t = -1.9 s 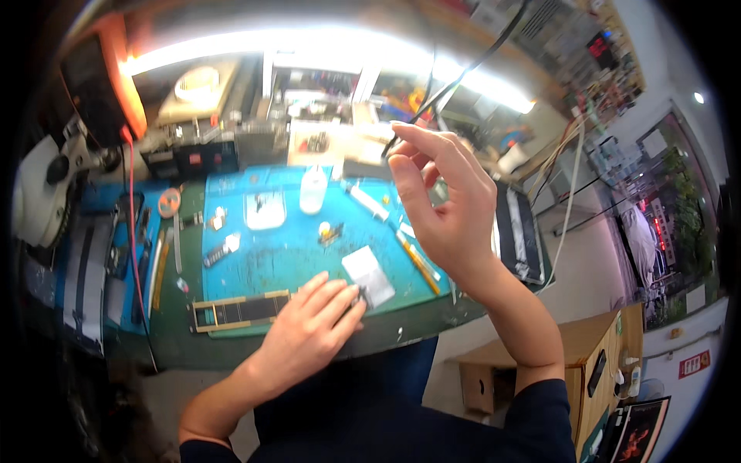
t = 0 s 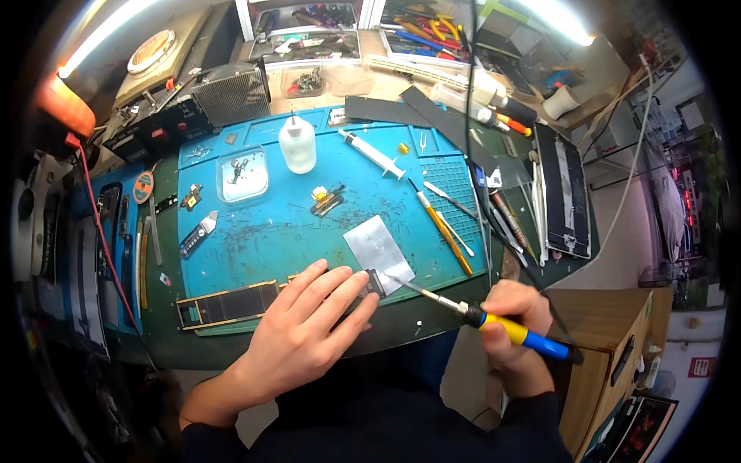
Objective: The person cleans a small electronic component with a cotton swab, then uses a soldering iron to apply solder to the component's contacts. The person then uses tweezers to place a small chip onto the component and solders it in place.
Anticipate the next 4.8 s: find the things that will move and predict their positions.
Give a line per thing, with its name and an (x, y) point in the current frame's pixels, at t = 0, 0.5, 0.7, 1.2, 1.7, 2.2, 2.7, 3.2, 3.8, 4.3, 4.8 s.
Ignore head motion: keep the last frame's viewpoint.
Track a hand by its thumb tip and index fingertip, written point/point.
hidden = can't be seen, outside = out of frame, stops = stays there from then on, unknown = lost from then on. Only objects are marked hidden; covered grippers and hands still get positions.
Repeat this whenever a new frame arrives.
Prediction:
yellow and blue soldering iron: (491, 323) (472, 338) (470, 338) (464, 342) (464, 339) (463, 339) (463, 337) (462, 334) (459, 333) (458, 327) (461, 324)
right hand: (474, 333)/(483, 308) (473, 346)/(469, 325) (477, 348)/(468, 327) (462, 348)/(460, 329) (464, 350)/(460, 328) (462, 350)/(457, 327) (461, 346)/(459, 325) (460, 348)/(457, 321) (450, 340)/(452, 320) (448, 329)/(451, 313) (451, 328)/(453, 312)

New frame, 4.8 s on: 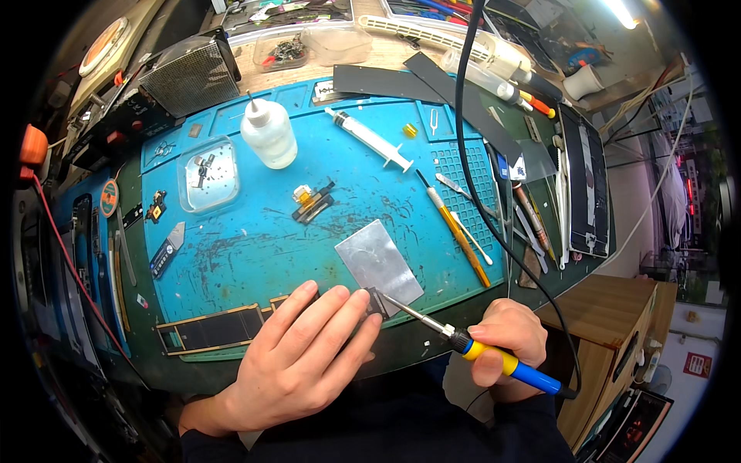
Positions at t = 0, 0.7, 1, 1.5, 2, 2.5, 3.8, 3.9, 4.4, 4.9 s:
yellow and blue soldering iron: (476, 350) (478, 355) (476, 359) (480, 363) (481, 362) (487, 362) (502, 349) (502, 348) (523, 317) (551, 316)
right hand: (464, 355)/(468, 333) (470, 358)/(469, 338) (468, 363)/(468, 342) (479, 362)/(475, 346) (479, 363)/(476, 345) (486, 366)/(483, 345) (508, 363)/(507, 335) (502, 363)/(509, 336) (524, 349)/(529, 304) (572, 341)/(559, 301)

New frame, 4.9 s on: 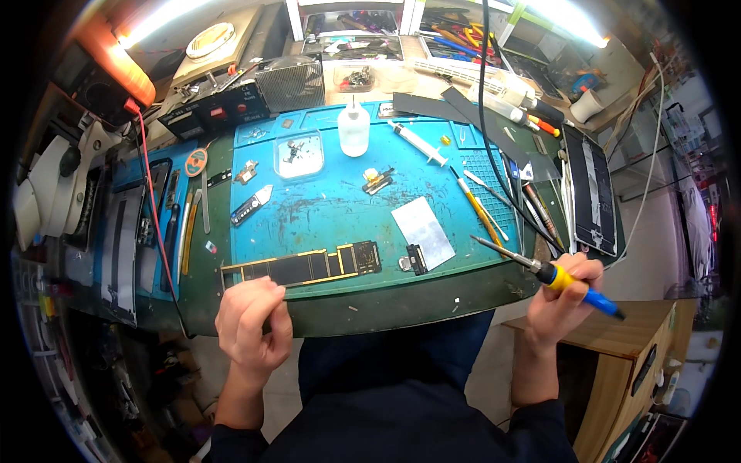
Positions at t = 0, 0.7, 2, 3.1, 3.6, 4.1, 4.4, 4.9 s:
small black connector component: (413, 260) (413, 260) (413, 260) (417, 259) (415, 289) (401, 276) (419, 257) (411, 256)
left hand: (282, 296)/(278, 289) (315, 280)/(303, 256) (305, 295)/(298, 271) (391, 280)/(403, 244) (387, 311)/(407, 299) (379, 288)/(382, 269) (397, 271)/(404, 259) (392, 274)/(400, 260)

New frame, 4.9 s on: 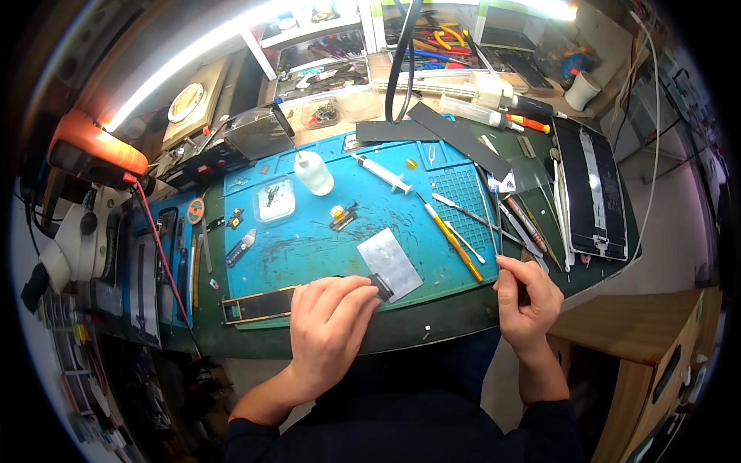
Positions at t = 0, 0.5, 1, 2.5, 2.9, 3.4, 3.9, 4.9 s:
clear plastic flux syringe: (382, 174) (382, 174) (382, 174) (382, 174) (382, 174) (382, 174) (397, 162) (418, 281)
orange desoldering wick spool: (196, 211) (196, 211) (196, 211) (249, 302) (294, 304) (287, 310) (281, 315) (342, 323)
left hand: (369, 303)/(371, 291) (374, 304)/(377, 293) (352, 359)/(337, 343) (267, 291)/(280, 286) (319, 295)/(332, 293) (315, 300)/(331, 297) (310, 309)/(313, 296) (371, 310)/(363, 308)
right hand: (500, 269)/(499, 257) (504, 266)/(501, 254) (521, 258)/(512, 247) unknown

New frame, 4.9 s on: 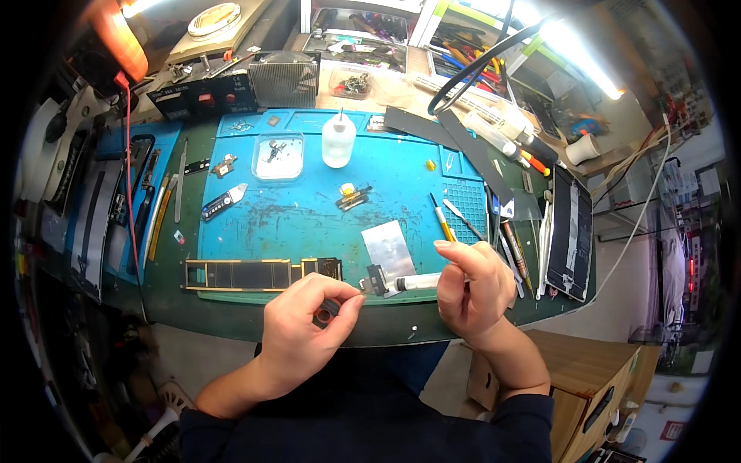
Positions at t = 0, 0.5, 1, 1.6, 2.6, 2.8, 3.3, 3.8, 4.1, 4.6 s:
clear plastic flux syringe: (424, 281) (416, 283) (408, 287) (443, 214) (383, 143) stops
yellow and blue soldering iron: hidden hidden hidden hidden hidden outside (532, 278) (430, 244) (435, 223) (398, 245)
left hand: (358, 300)/(350, 298) (359, 300)/(350, 297) (359, 301)/(352, 299) (354, 296)/(347, 294) (334, 291)/(329, 288) (329, 299)/(326, 297) (344, 259)/(345, 253) (347, 242)/(351, 234) (334, 275)/(340, 267) (330, 292)/(331, 286)
right hand: (440, 258)/(442, 239) (427, 262)/(426, 243) (415, 270)/(414, 254) (453, 221)/(460, 200) unknown

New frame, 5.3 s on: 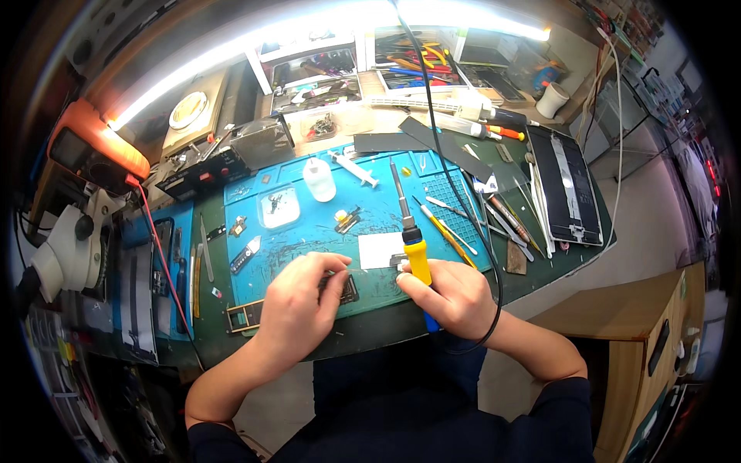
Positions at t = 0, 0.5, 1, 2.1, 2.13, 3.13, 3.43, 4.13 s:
yellow and blue soldering iron: (417, 255) (418, 219) (437, 236) (401, 212) (392, 226) (413, 222) (403, 214) (418, 220)
small black connector component: (399, 262) (376, 268) (376, 268) (365, 271) (361, 270) (330, 277) (367, 268) (379, 256)
rectangular silver metal plate: (381, 250) (385, 246) (387, 266) (387, 266) (389, 270) (397, 269) (393, 269) (389, 270)
left hand: (336, 276)/(336, 271) (359, 295)/(350, 290) (353, 255)/(348, 252) (358, 274)/(361, 253) (357, 274)/(360, 254) (324, 281)/(321, 233) (357, 270)/(364, 222) (367, 257)/(388, 218)
right hand: (414, 290)/(401, 277) (424, 257)/(415, 248) (424, 285)/(417, 270) (415, 277)/(401, 261) (413, 279)/(397, 264) (430, 269)/(413, 256) (411, 278)/(399, 246) (414, 279)/(409, 248)

